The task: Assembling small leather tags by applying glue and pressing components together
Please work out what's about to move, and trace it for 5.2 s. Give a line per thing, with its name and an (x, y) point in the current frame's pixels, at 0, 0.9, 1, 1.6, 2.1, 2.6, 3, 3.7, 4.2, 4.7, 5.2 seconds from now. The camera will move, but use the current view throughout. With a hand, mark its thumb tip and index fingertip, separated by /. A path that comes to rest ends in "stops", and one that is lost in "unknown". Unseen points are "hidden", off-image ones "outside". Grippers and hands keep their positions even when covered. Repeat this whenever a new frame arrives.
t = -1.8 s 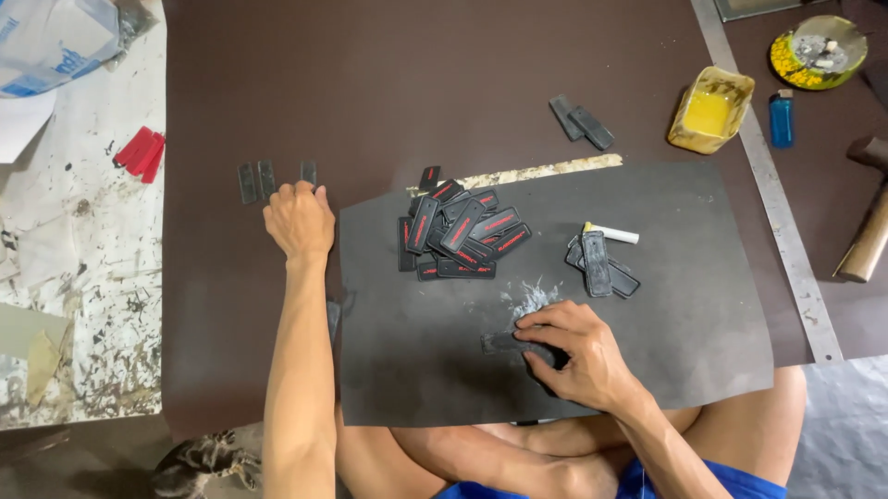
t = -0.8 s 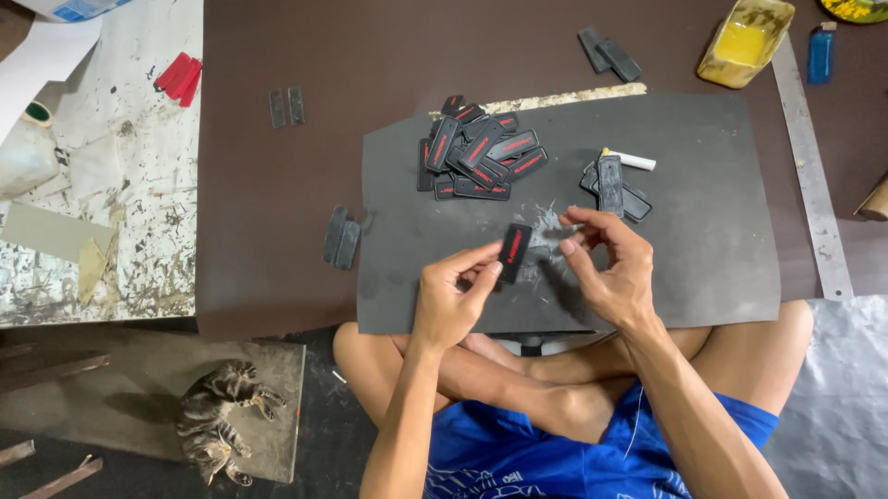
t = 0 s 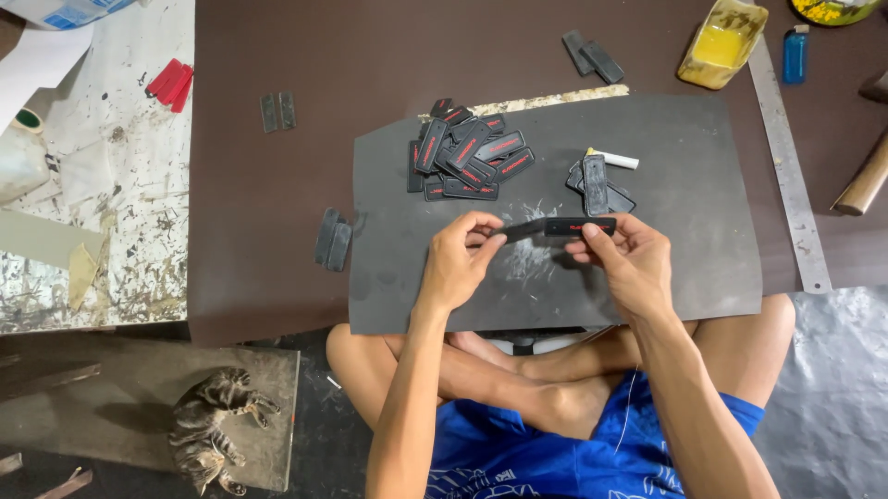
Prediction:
black leather tag with red logo: (580, 226) (549, 197) (547, 197) (537, 201) (539, 197) (534, 197) stops
black leather tag with red logo: (520, 230) (523, 202) (523, 209) (519, 210) (515, 196) hidden hidden hidden hidden hidden hidden
left hand: (502, 240)/(499, 227) (490, 208)/(490, 191) (487, 207)/(487, 190) (483, 209)/(484, 192) (486, 206)/(488, 189) (495, 204)/(496, 186) stops
right hand: (588, 227)/(587, 224) (553, 198)/(551, 195) (553, 196)/(552, 195) (542, 209)/(540, 202) (545, 203)/(542, 201) (540, 203)/(541, 202) (540, 199)/(541, 201) stops

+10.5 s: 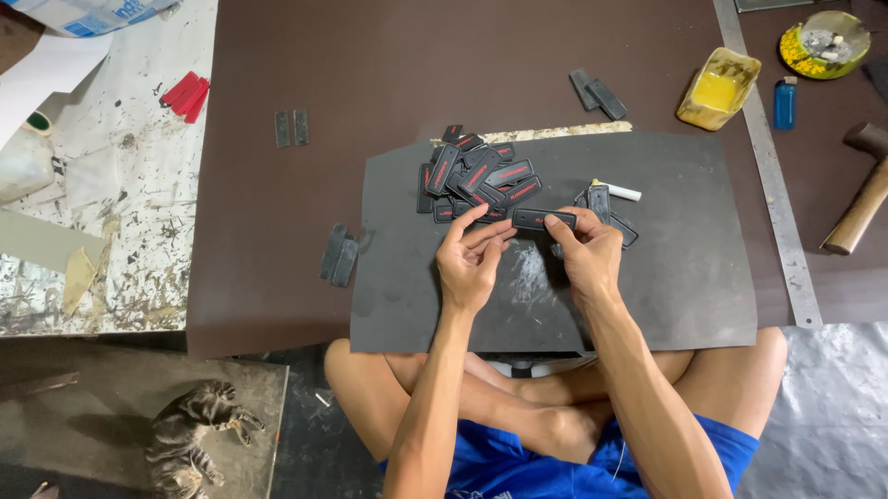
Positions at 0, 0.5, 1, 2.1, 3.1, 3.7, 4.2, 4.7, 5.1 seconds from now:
black leather tag with red logo: (544, 219) (543, 220) (541, 225) (538, 229) (534, 234) (540, 230) (531, 230) (514, 225) (514, 226)
left hand: (497, 242)/(488, 207) (501, 243)/(484, 206) (508, 240)/(479, 203) (510, 240)/(483, 207) (506, 237)/(483, 209) (517, 245)/(514, 231) (519, 252)/(515, 234) (508, 243)/(499, 229) (508, 244)/(500, 229)
right hand: (549, 223)/(551, 225) (546, 225)/(548, 227) (544, 228)/(546, 231) (540, 232)/(544, 234) (537, 236)/(542, 241) (540, 229)/(547, 234) (544, 224)/(520, 221) (541, 259)/(539, 242) (530, 260)/(528, 254)

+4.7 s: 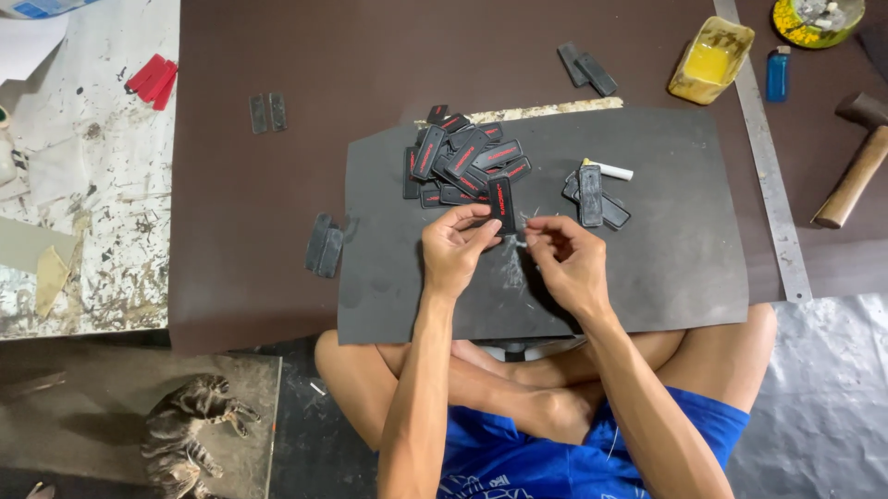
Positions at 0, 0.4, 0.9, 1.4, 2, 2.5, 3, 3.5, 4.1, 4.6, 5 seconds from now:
right hand: (530, 241)/(529, 224) (519, 243)/(518, 237) (517, 239)/(512, 239) (520, 233)/(515, 233) (524, 227)/(520, 227) (522, 229)/(520, 228) (519, 235)/(515, 233) (525, 228)/(523, 223) stops

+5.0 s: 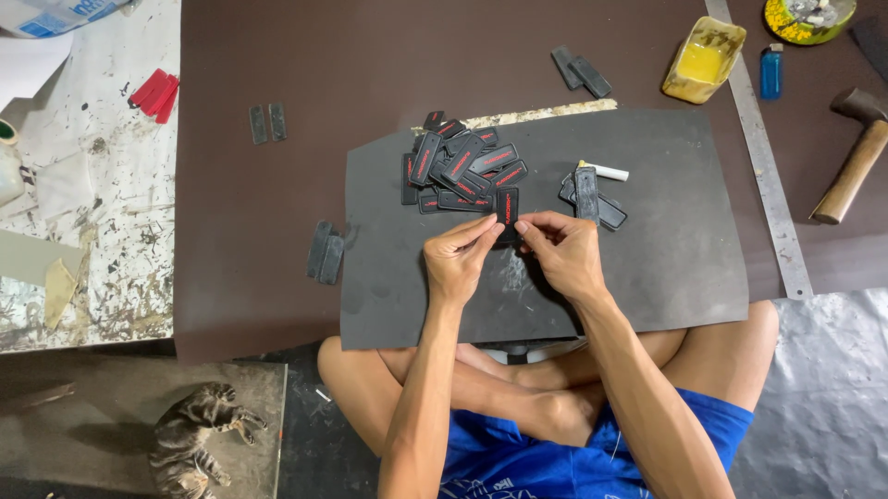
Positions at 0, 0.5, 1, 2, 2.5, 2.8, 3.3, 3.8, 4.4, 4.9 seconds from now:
black leather tag with red logo: (508, 218) (503, 222) (503, 228) (509, 239) (507, 243) (508, 246) (513, 249) (528, 258) (536, 245) (527, 257)
left hand: (501, 228)/(496, 217) (495, 228)/(488, 215) (495, 228)/(487, 215) (501, 231)/(496, 219) (502, 234)/(491, 217) (502, 234)/(477, 200) (511, 254)/(485, 204) (521, 276)/(489, 218) (526, 281)/(481, 219) (528, 257)/(478, 192)
right hand: (523, 227)/(520, 221) (518, 232)/(516, 227) (520, 233)/(518, 227) (524, 228)/(523, 223) (523, 232)/(522, 227) (521, 231)/(520, 229) (515, 233)/(518, 224) (529, 227)/(527, 234) (524, 249)/(527, 255) (515, 278)/(516, 287)

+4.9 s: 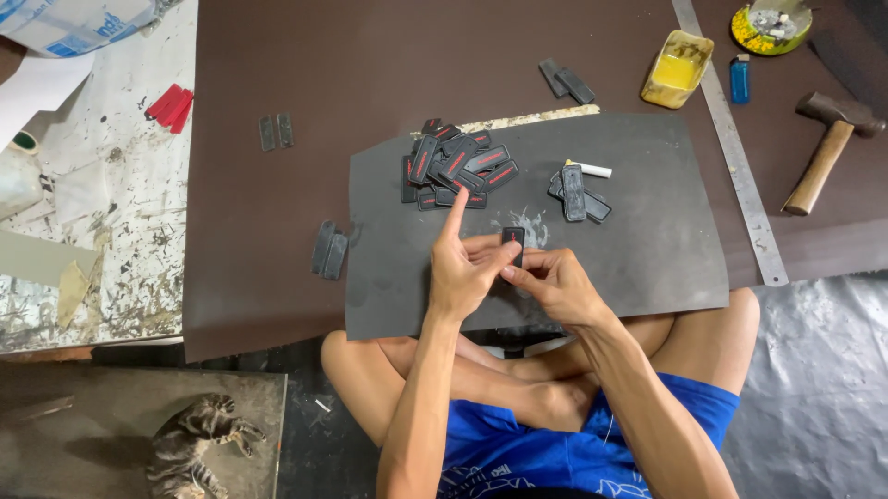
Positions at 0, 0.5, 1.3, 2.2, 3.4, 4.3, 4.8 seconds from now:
black leather tag with red logo: (512, 254) (508, 251) (510, 262) (508, 281) (508, 294) stops
left hand: (512, 252)/(466, 196) (516, 263)/(481, 206) (499, 249)/(458, 208) (493, 319)/(489, 264) (536, 327)/(527, 280) (495, 350)/(487, 295) (496, 357)/(483, 297)
right hand: (502, 273)/(503, 283) (505, 278)/(505, 299) (514, 270)/(516, 284) (545, 312)/(532, 256) (558, 330)/(552, 265) (553, 327)/(530, 289) (537, 342)/(514, 298)

